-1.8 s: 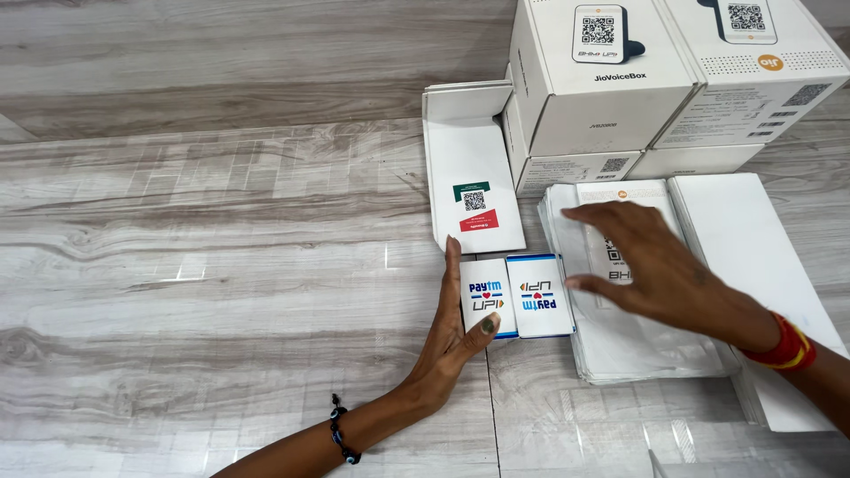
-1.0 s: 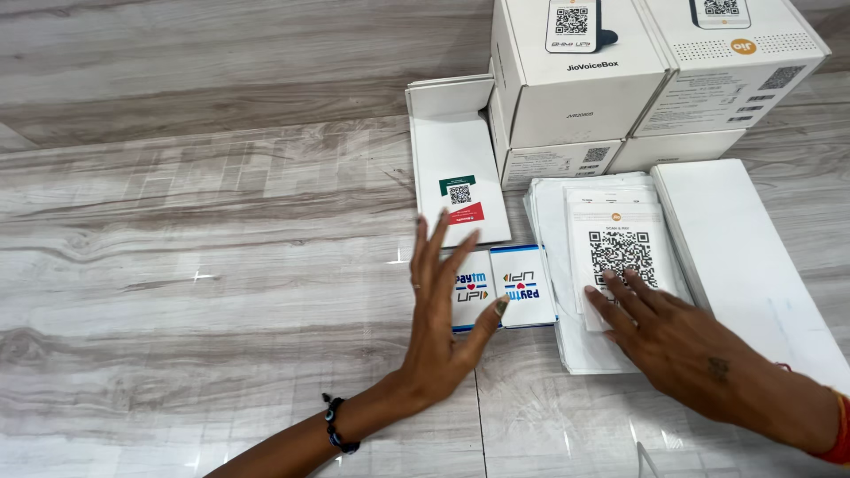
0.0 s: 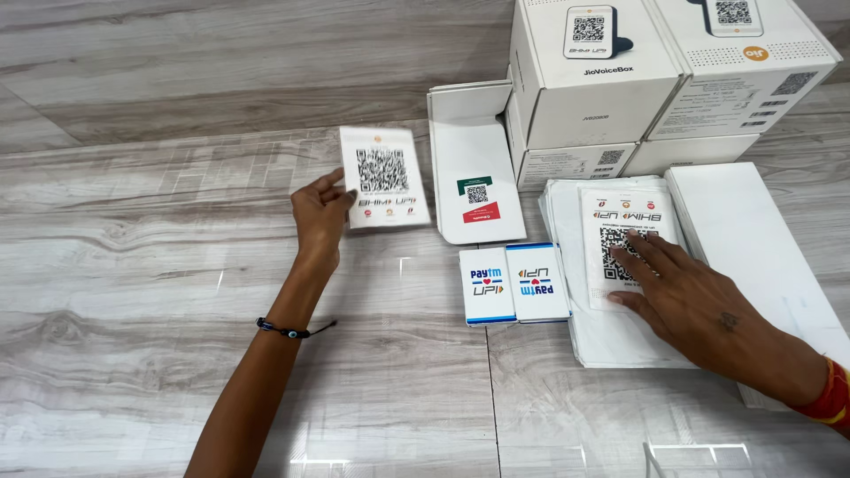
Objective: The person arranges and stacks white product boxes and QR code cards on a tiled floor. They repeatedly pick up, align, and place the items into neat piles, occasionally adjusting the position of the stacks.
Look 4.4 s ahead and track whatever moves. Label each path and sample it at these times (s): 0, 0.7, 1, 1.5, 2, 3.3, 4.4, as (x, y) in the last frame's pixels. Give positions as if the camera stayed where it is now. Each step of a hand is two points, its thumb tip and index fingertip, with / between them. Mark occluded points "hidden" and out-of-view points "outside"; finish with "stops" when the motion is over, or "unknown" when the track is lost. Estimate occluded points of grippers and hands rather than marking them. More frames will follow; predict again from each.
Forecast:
white BHIM UPI QR card: (382, 177) (401, 192) (402, 193) (402, 193) (402, 193) (402, 193) hidden
white BHIM UPI QR card: (628, 248) (628, 248) (628, 248) (620, 240) (571, 272) (460, 155) (389, 198)
left hand: (354, 197)/(346, 171) (393, 208)/(353, 174) (397, 214)/(370, 170) (509, 291)/(524, 262) (541, 323)/(543, 264) (395, 195)/(386, 149) (361, 229)/(357, 210)
right hand: (618, 301)/(616, 249) (644, 321)/(622, 269) (685, 307)/(620, 270) (674, 299)/(624, 251) (607, 378)/(580, 354) (520, 253)/(452, 208) (413, 254)/(397, 221)

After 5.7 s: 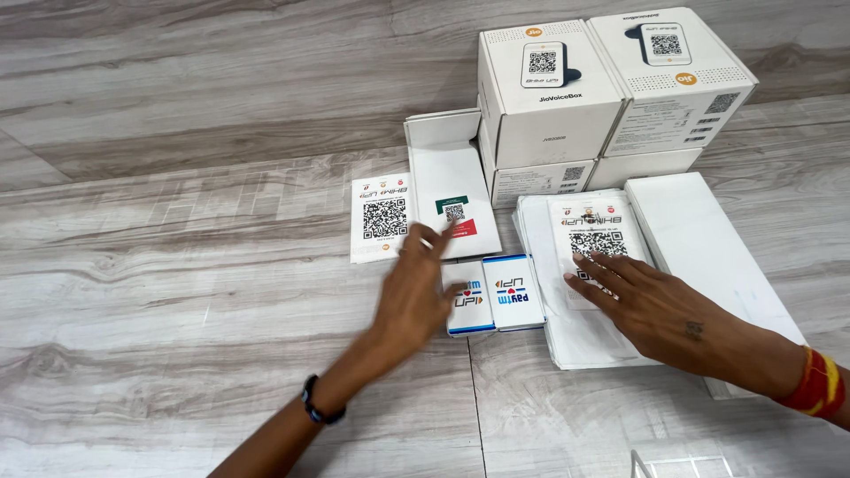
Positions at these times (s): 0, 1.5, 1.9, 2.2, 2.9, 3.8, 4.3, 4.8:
QR card in clear plastic sleeve: (599, 250) (363, 200) (374, 213) (386, 211) stops
left hand: (462, 291)/(452, 220) (342, 214)/(329, 186) (354, 229)/(333, 203) (365, 234)/(348, 204) (371, 234)/(358, 209) (374, 234)/(363, 210) (373, 233)/(357, 206) (515, 336)/(500, 222)
right hand: (633, 309)/(569, 275) (586, 308)/(581, 256) (601, 319)/(595, 264) (599, 319)/(594, 263) (618, 383)/(576, 311) (631, 327)/(619, 303) (616, 297)/(607, 294) (598, 367)/(599, 332)

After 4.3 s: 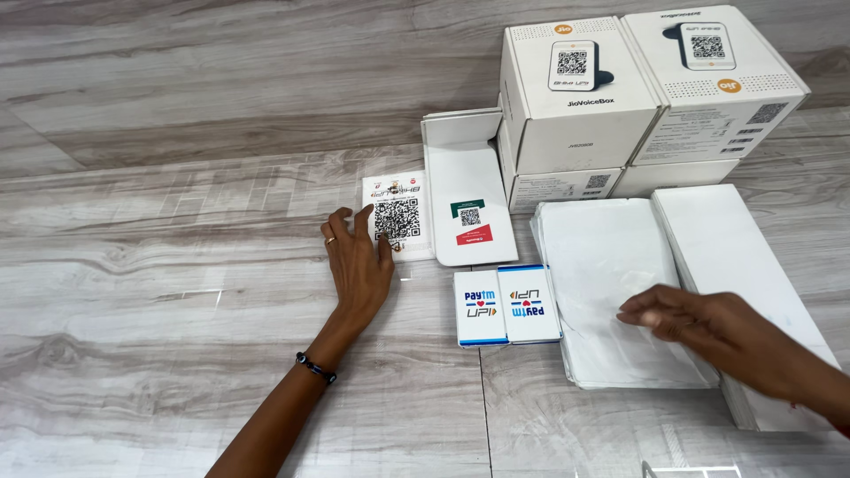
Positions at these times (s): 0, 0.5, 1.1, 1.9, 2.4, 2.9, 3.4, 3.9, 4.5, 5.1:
left hand: (384, 238)/(368, 209) (531, 357)/(520, 236) (541, 356)/(568, 233) (543, 362)/(562, 232) (538, 362)/(552, 233) (538, 358)/(558, 232) (451, 300)/(417, 262) (472, 319)/(446, 277) (478, 322)/(449, 278) (501, 337)/(451, 282)
right hand: (641, 319)/(629, 313) (617, 391)/(618, 352) (612, 391)/(611, 347) (610, 391)/(608, 347) (608, 389)/(606, 343) (600, 372)/(579, 285) (533, 363)/(506, 243) (540, 351)/(504, 238) (541, 350)/(502, 237) (540, 358)/(502, 246)

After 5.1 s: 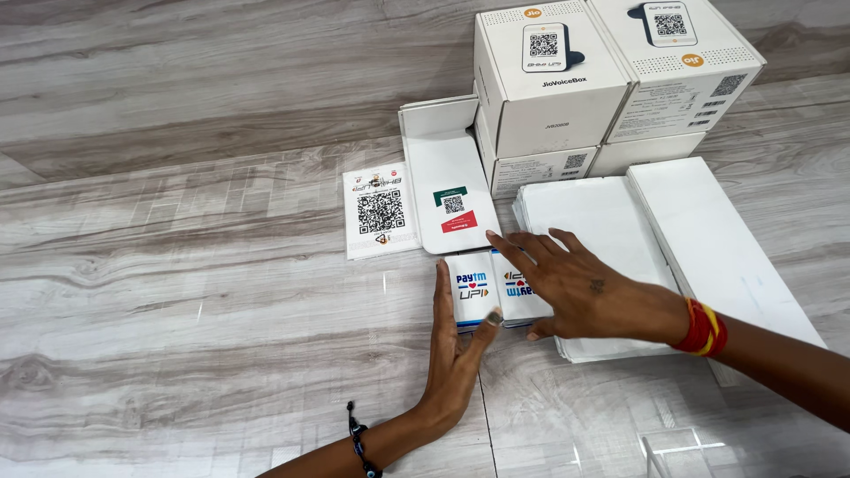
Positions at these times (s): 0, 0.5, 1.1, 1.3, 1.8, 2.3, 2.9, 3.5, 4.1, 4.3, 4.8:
left hand: (497, 316)/(442, 268) (502, 335)/(462, 274) (592, 365)/(620, 323) (590, 361)/(621, 323) (780, 445)/(815, 400) (778, 399)/(800, 371) (774, 391)/(801, 364) (707, 230)/(703, 155) (521, 117)/(518, 121) (530, 117)/(523, 124) (537, 133)/(523, 120)
right hand: (534, 334)/(490, 229) (554, 376)/(535, 266) (686, 352)/(639, 298) (688, 353)/(637, 299) (777, 242)/(759, 217) (769, 236)/(736, 221) (765, 240)/(741, 214) (753, 179)/(743, 161) (708, 164)/(718, 102) (709, 165)/(718, 103) (709, 165)/(714, 111)

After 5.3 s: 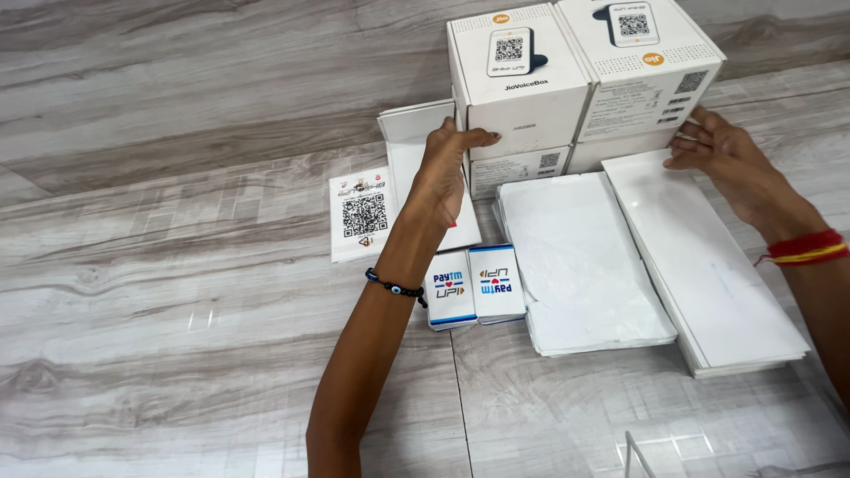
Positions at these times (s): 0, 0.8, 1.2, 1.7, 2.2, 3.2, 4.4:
left hand: (500, 139)/(487, 127) (504, 168)/(539, 87) (591, 387)/(586, 310) (548, 368)/(582, 321) (567, 366)/(586, 331) (492, 342)/(509, 296) (483, 356)/(423, 257)
right hand: (668, 166)/(677, 114) (641, 171)/(638, 93) (617, 379)/(591, 307) (650, 345)/(583, 299) (615, 364)/(590, 297) (622, 347)/(589, 291) (502, 339)/(465, 245)

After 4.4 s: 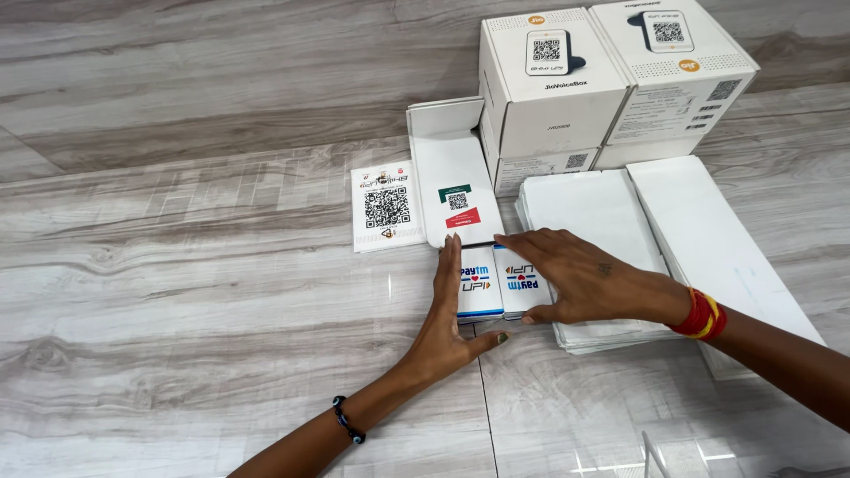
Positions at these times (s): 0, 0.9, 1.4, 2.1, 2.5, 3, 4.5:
QR card in clear plastic sleeve: (386, 206) (386, 206) (386, 206) (387, 199) (387, 174) stops
left hand: (510, 341)/(454, 242) (436, 266)/(409, 229) (442, 252)/(420, 230) (394, 241)/(369, 206) (392, 212)/(369, 186) (403, 225)/(377, 171) (400, 217)/(376, 163)
right hand: (530, 326)/(496, 232) (513, 257)/(515, 221) (490, 256)/(506, 234) (596, 390)/(558, 350) (605, 379)/(567, 351) (614, 355)/(585, 324) (717, 174)/(709, 155)

